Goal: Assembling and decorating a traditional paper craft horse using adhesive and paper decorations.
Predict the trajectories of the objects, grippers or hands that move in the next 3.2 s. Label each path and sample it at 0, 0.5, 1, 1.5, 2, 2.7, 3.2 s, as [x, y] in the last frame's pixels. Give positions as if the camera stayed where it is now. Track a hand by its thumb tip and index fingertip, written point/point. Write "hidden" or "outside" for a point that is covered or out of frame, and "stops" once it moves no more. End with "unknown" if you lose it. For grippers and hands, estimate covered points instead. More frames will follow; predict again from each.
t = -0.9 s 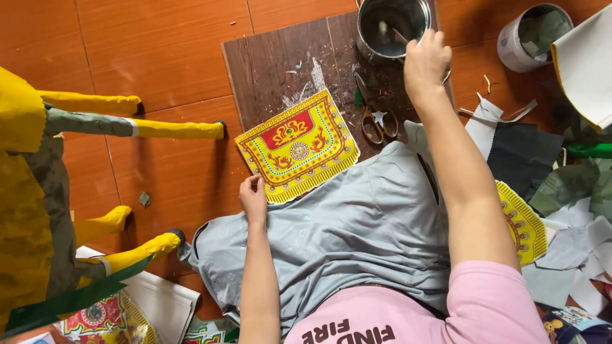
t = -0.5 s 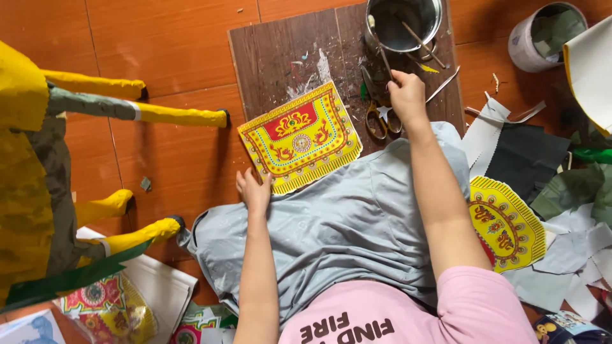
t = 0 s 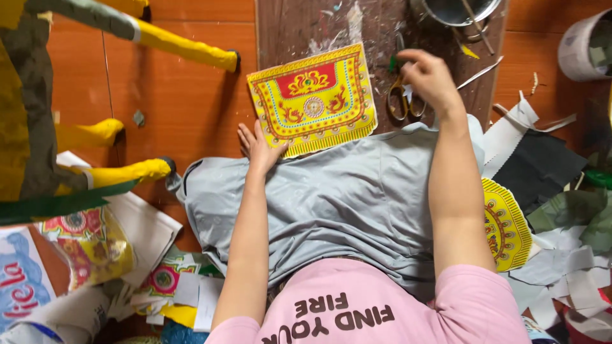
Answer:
wooden glue brush: [399, 50] [344, 126] [341, 99] [343, 73] [438, 39] stops
left hand: [289, 143]/[256, 119] [285, 148]/[253, 119] [284, 147]/[253, 118] [284, 147]/[253, 118] [277, 148]/[246, 115] [279, 152]/[246, 122] [278, 165]/[243, 138]
right hand: [409, 63]/[402, 57] [376, 123]/[365, 119] [368, 95]/[363, 91] [372, 71]/[368, 65] [458, 25]/[445, 25] outside [587, 73]/[603, 76]

